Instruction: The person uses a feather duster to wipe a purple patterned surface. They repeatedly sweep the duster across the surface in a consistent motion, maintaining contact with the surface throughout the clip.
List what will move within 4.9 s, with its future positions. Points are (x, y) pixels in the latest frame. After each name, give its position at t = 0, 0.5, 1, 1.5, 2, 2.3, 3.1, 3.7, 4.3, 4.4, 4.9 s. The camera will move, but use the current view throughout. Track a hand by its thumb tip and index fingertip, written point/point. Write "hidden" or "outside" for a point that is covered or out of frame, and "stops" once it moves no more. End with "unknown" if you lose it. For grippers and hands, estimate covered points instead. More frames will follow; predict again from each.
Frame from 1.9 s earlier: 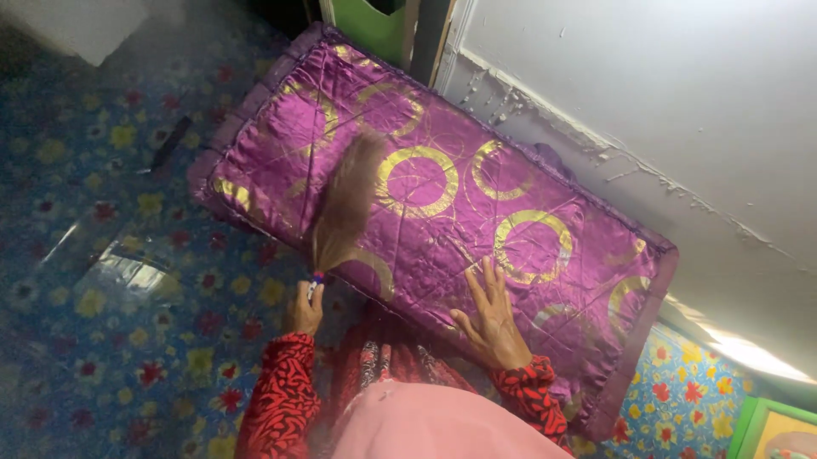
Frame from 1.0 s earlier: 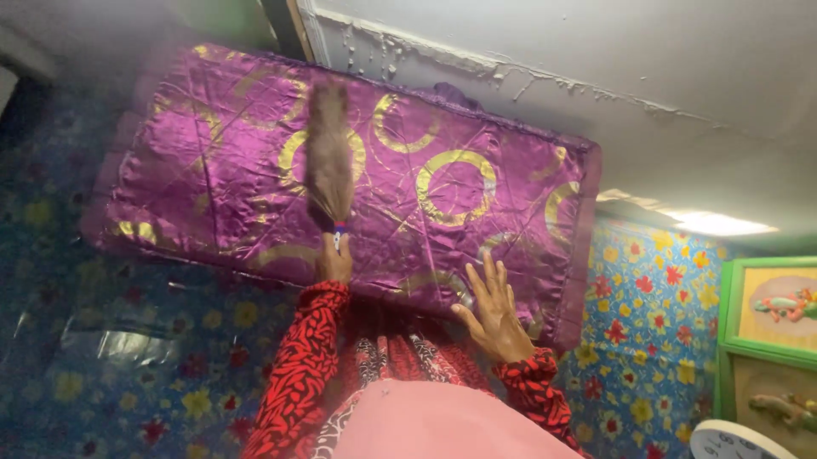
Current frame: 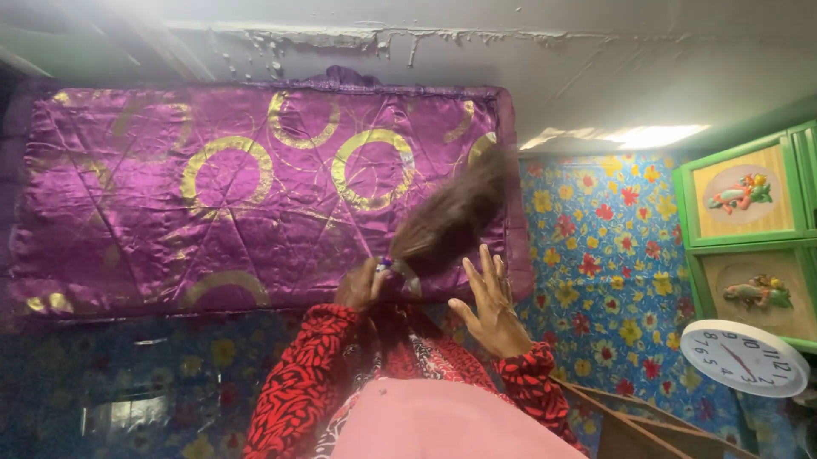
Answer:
brown feather duster: (443, 226) (420, 293) (396, 258) (300, 180) (85, 197) (215, 178) (132, 251) (155, 298) (324, 272) (336, 265) (392, 238)
left hand: (388, 276)/(385, 259) (376, 331)/(365, 330) (358, 316)/(348, 312) (310, 245)/(301, 248) (134, 244)/(143, 256) (204, 245)/(199, 249) (144, 320)/(142, 318) (174, 366)/(173, 371) (288, 334)/(280, 325) (295, 319)/(285, 315) (344, 295)/(331, 289)
right hand: (452, 302)/(464, 262) (415, 294)/(418, 250) (389, 289)/(392, 245) (358, 284)/(359, 238) (304, 271)/(304, 227) (268, 267)/(268, 221) (209, 282)/(208, 235) (216, 303)/(211, 255) (300, 301)/(294, 254) (319, 302)/(316, 256) (384, 297)/(392, 249)

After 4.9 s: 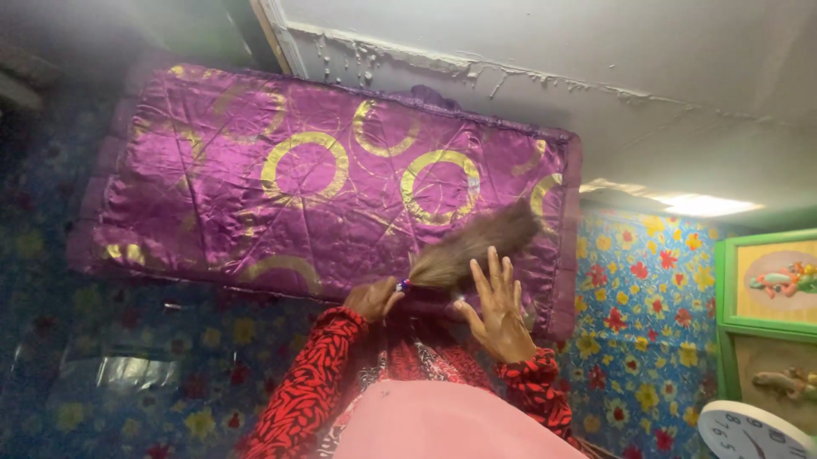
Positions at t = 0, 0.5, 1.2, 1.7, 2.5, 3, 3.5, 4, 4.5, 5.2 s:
brown feather duster: (460, 252) (458, 195) (532, 292) (455, 252) (455, 278) (315, 190) (195, 160) (255, 152) (245, 175) (149, 262)
left hand: (405, 297)/(392, 289) (433, 254)/(421, 243) (476, 302)/(474, 286) (421, 313)/(409, 308) (405, 314)/(397, 306) (326, 249)/(309, 250) (218, 212)/(216, 225) (239, 209)/(231, 218) (228, 242)/(222, 249) (179, 327)/(180, 335)
right hand: (457, 306)/(472, 262) (521, 305)/(555, 263) (536, 316)/(566, 277) (513, 307)/(539, 266) (457, 290)/(475, 245) (415, 275)/(428, 228) (362, 256)/(377, 209) (335, 248)/(347, 201) (320, 252)/(329, 203) (296, 275)/(302, 226)

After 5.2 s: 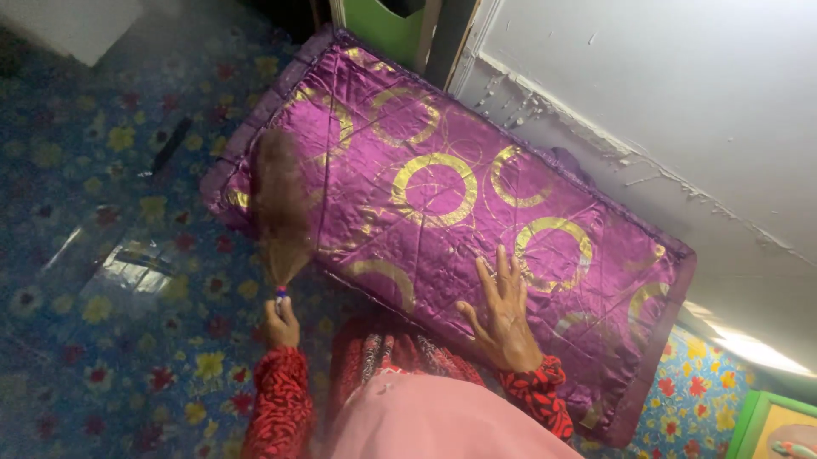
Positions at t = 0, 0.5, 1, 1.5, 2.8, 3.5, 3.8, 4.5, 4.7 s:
brown feather duster: (281, 219) (356, 248) (443, 278) (409, 235) (636, 361) (527, 371) (400, 189) (328, 113) (374, 127)
left hand: (286, 291)/(281, 297) (336, 320)/(325, 325) (413, 345)/(400, 339) (413, 304)/(400, 307) (572, 365)/(568, 348) (491, 370)/(480, 356) (382, 250)/(372, 255) (335, 177)/(328, 185) (363, 192)/(352, 196)
right hand: (457, 305)/(477, 261) (496, 339)/(515, 293) (527, 372)/(546, 325) (567, 397)/(587, 353) (629, 421)/(661, 391) (548, 349)/(574, 308) (514, 328)/(536, 283) (471, 285)/(493, 242) (465, 276)/(485, 234)

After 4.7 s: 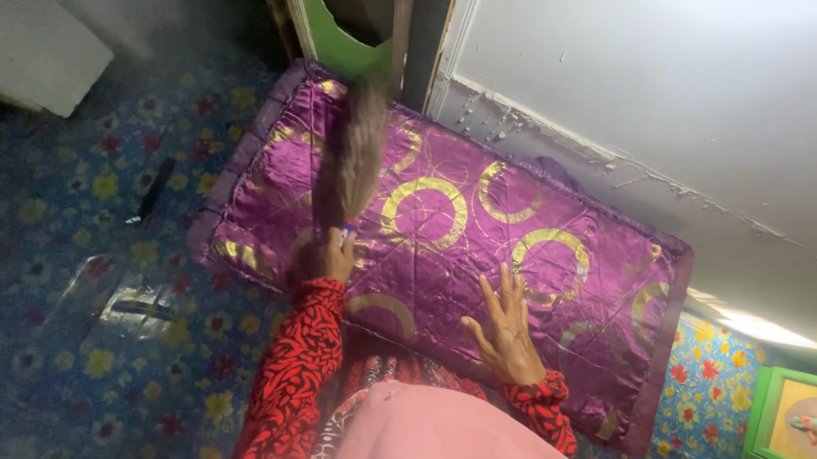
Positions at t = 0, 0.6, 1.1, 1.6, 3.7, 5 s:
brown feather duster: (357, 166) (327, 233) (245, 293) (292, 288) (649, 415) (566, 406)
left hand: (353, 233)/(343, 237) (331, 312)/(320, 309) (294, 341)/(288, 344) (320, 339)/(317, 348) (556, 386)/(568, 372) (495, 410)/(480, 399)
right hand: (466, 321)/(482, 276) (458, 334)/(468, 287) (486, 371)/(495, 324) (532, 407)/(546, 359) (647, 458)/(687, 429) (604, 427)/(635, 385)

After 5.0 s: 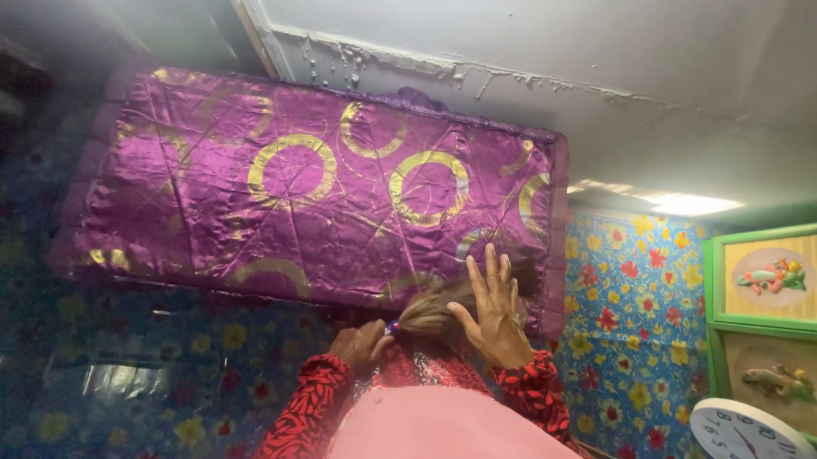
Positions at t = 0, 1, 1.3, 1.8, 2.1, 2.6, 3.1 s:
brown feather duster: (442, 307) (188, 151) (304, 175) (212, 164) (221, 173) stops
left hand: (390, 335)/(379, 330) (234, 207)/(230, 217) (276, 234)/(263, 236) (223, 244)/(214, 248) (235, 249)/(217, 253) (341, 239)/(303, 200) (316, 238)/(292, 207)
right hand: (450, 306)/(468, 259) (372, 270)/(387, 222) (353, 256)/(369, 208) (344, 255)/(358, 206) (374, 266)/(392, 219) (407, 270)/(434, 223) (533, 296)/(575, 244)

